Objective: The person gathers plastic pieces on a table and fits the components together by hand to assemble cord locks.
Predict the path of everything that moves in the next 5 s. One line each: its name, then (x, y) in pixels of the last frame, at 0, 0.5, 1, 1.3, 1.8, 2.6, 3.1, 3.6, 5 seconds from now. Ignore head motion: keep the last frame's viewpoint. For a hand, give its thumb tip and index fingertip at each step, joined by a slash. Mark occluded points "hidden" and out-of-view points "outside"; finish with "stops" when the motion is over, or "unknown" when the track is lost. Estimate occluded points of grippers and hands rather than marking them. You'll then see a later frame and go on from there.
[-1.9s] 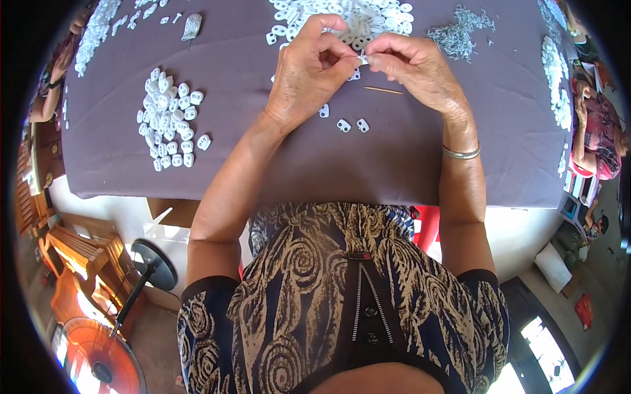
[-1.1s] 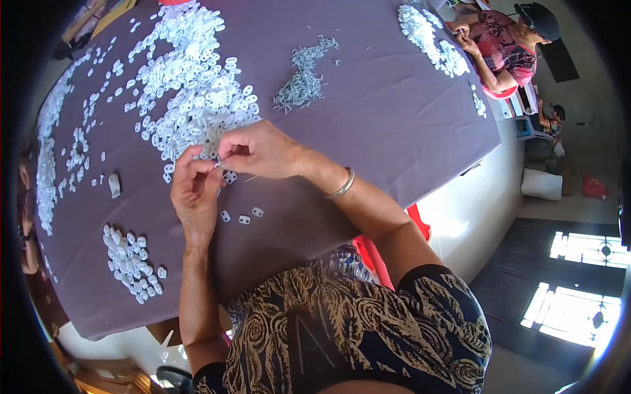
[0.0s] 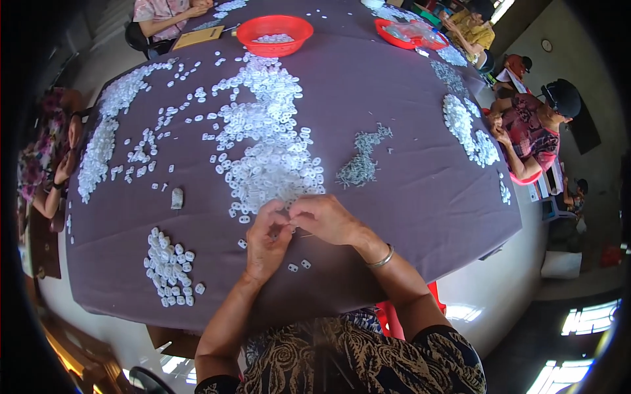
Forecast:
white oval cord lock housing: hidden (338, 216) (338, 216) (335, 218) (298, 201) (287, 205) (288, 207) (285, 210) (288, 216)
left hand: (289, 226)/(280, 203) (282, 218)/(273, 196) (280, 214)/(271, 198) (284, 215)/(276, 198) (288, 216)/(280, 199) (289, 218)/(276, 194) (289, 218)/(277, 195) (286, 217)/(272, 196) (282, 214)/(279, 199)
right hand: (296, 220)/(295, 217) (318, 182)/(314, 178) (347, 206)/(345, 204) (341, 214)/(341, 209) (300, 199)/(299, 194) (290, 199)/(287, 197) (291, 202)/(289, 199) (287, 207)/(285, 204) (283, 227)/(281, 205)

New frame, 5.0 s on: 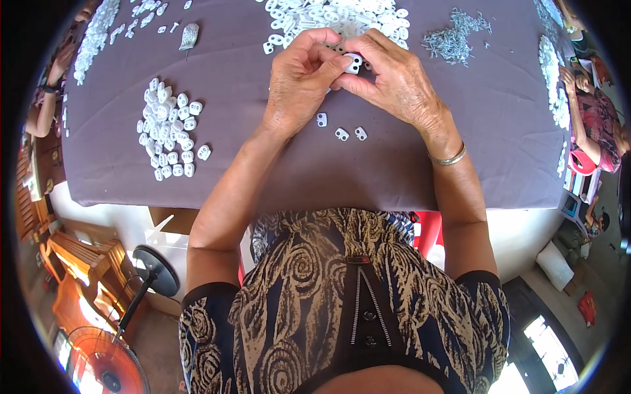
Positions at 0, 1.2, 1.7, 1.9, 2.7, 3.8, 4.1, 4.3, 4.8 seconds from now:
left hand: (344, 59)/(342, 41) (284, 53)/(290, 35) (180, 92)/(176, 79) (225, 71)/(221, 61) (288, 42)/(290, 41) (331, 64)/(328, 43) (331, 64)/(333, 48) (329, 64)/(332, 50) (324, 66)/(330, 51)
right hand: (341, 77)/(347, 47) (341, 57)/(350, 50) (322, 53)/(320, 46) (290, 56)/(287, 46) (335, 82)/(335, 70) (346, 64)/(344, 60) (343, 66)/(343, 59) (339, 69)/(341, 65) (332, 70)/(338, 73)

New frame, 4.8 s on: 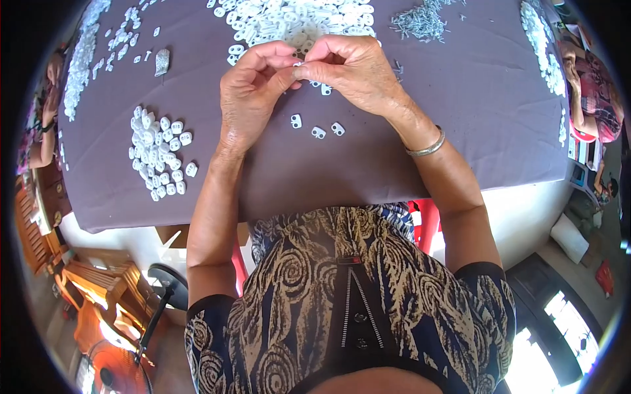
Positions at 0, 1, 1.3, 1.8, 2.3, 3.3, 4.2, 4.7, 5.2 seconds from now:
white plastic cord lock slider: (299, 65) (310, 66) (314, 67) (316, 63) (316, 63) (317, 62) (306, 61) (303, 58) (283, 54)
small metal spring: hidden hidden (347, 45) (313, 51) (316, 51) (315, 55) (305, 56) hidden hidden
left hand: (289, 66)/(292, 50) (303, 67)/(301, 47) (311, 68)/(305, 46) (309, 67)/(298, 41) (310, 68)/(299, 41) (309, 69)/(296, 40) (301, 64)/(288, 38) (296, 63)/(281, 33) (276, 55)/(260, 34)
right hand: (296, 69)/(305, 70) (395, 59)/(400, 58) (350, 44)/(344, 41) (316, 49)/(310, 47) (318, 47)/(312, 45) (320, 48)/(314, 50) (311, 53)/(308, 53) (327, 33)/(326, 38) (344, 49)/(343, 45)

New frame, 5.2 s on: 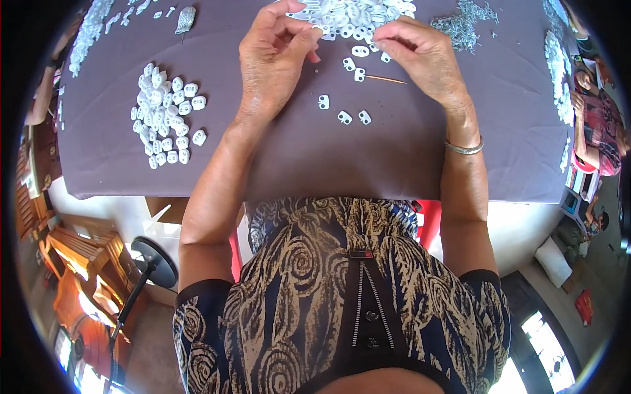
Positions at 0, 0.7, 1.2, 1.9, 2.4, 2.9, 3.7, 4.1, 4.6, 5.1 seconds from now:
white plastic cord lock slider: (321, 33) (332, 36) (355, 54) (356, 55) (354, 55) (354, 56) hidden hidden hidden hidden
white oval cord lock housing: (360, 51) (358, 52) (363, 36) (358, 41) (352, 45) (352, 47) (351, 57) hidden hidden hidden
left hand: (315, 32)/(301, 7) (328, 40)/(317, 15) (350, 57)/(345, 27) (349, 57)/(346, 26) (348, 56)/(343, 26) (345, 55)/(345, 28) (348, 52)/(352, 31) (350, 55)/(364, 45) (254, 17)/(261, 13) (202, 64)/(205, 53)
right hand: (381, 41)/(381, 37) (364, 54)/(364, 46) (375, 34)/(370, 26) (369, 37)/(362, 31) (360, 48)/(353, 40) (356, 59)/(353, 43) (342, 68)/(350, 45) (338, 71)/(358, 64) (359, 44)/(367, 42) (364, 41)/(364, 35)

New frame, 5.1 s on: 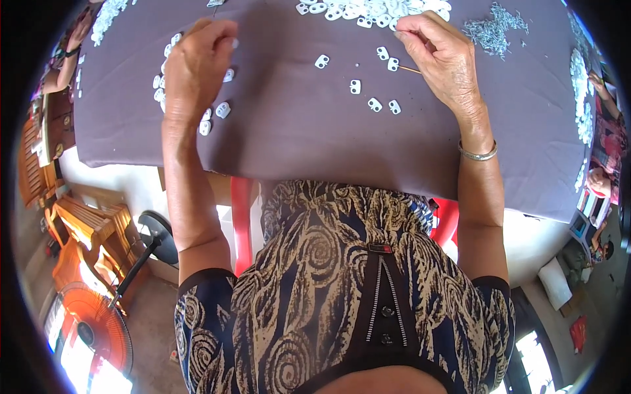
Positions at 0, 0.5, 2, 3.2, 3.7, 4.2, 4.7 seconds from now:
left hand: (234, 38)/(238, 28) (345, 66)/(350, 52) (210, 50)/(203, 47) (369, 63)/(359, 45) (355, 30)/(362, 21) outside outside
right hand: (399, 33)/(400, 28) (391, 46)/(392, 40) (352, 26)/(358, 22) (395, 71)/(401, 61) (429, 75)/(435, 73) (434, 73)/(438, 69) (392, 31)/(391, 21)

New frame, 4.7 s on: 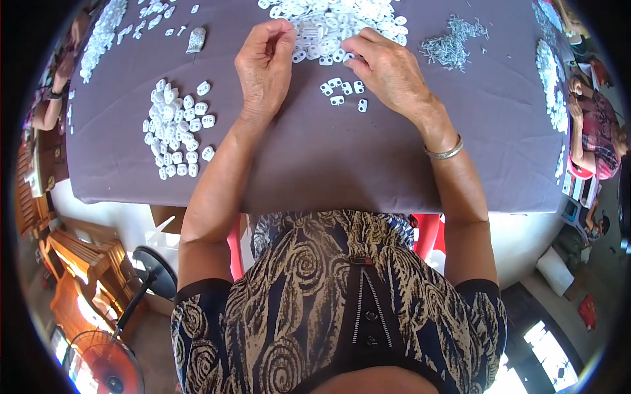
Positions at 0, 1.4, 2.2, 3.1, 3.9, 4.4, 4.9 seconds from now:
white plastic cord lock slider: (349, 56) (340, 49) (338, 58) (341, 61) (339, 57) (337, 52) (315, 40)
left hand: (294, 34)/(292, 30) (327, 43)/(329, 33) (330, 54)/(334, 38) (312, 51)/(316, 41) (335, 63)/(338, 36) (333, 55)/(335, 33) (312, 42)/(314, 22)
right hand: (357, 60)/(354, 52) (352, 52)/(348, 44) (344, 63)/(343, 52) (348, 61)/(347, 54) (347, 57)/(345, 56) (351, 51)/(347, 50) (454, 66)/(452, 65)

